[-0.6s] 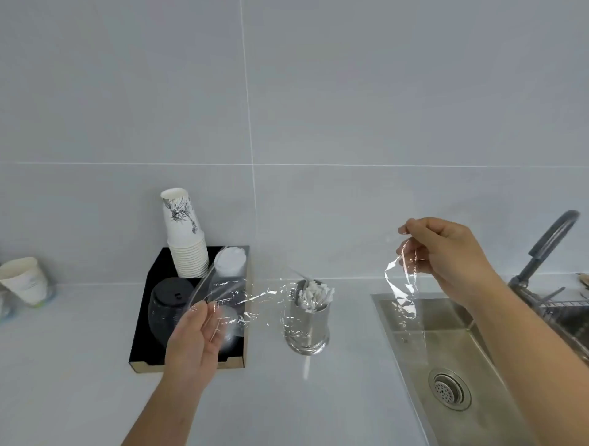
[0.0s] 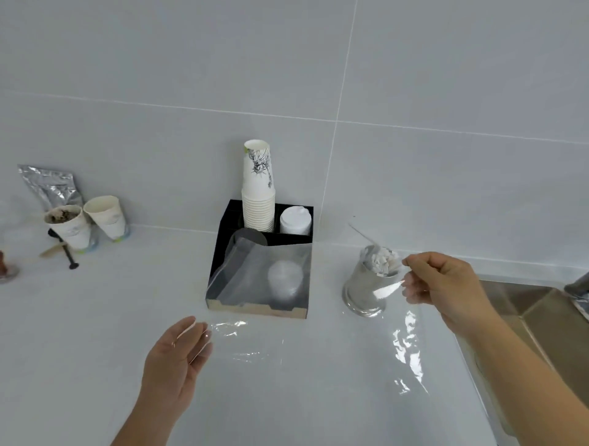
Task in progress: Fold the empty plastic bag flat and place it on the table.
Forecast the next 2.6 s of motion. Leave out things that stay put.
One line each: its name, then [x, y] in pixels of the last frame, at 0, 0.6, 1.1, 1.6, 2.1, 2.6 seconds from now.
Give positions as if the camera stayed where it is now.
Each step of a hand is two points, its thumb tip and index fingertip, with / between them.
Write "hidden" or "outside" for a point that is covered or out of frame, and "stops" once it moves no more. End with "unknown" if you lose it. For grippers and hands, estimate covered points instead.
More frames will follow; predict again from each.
clear plastic bag: [313, 313] [257, 394] [243, 394] stops
left hand: [198, 328]/[197, 320] [152, 426]/[147, 417] [142, 428]/[129, 400] [214, 387]/[216, 356] [211, 387]/[213, 355] [216, 385]/[216, 352]
right hand: [406, 259]/[401, 267] [340, 354]/[335, 348] [324, 357]/[331, 344] [287, 404]/[295, 377] [298, 414]/[311, 388] [300, 413]/[307, 382]

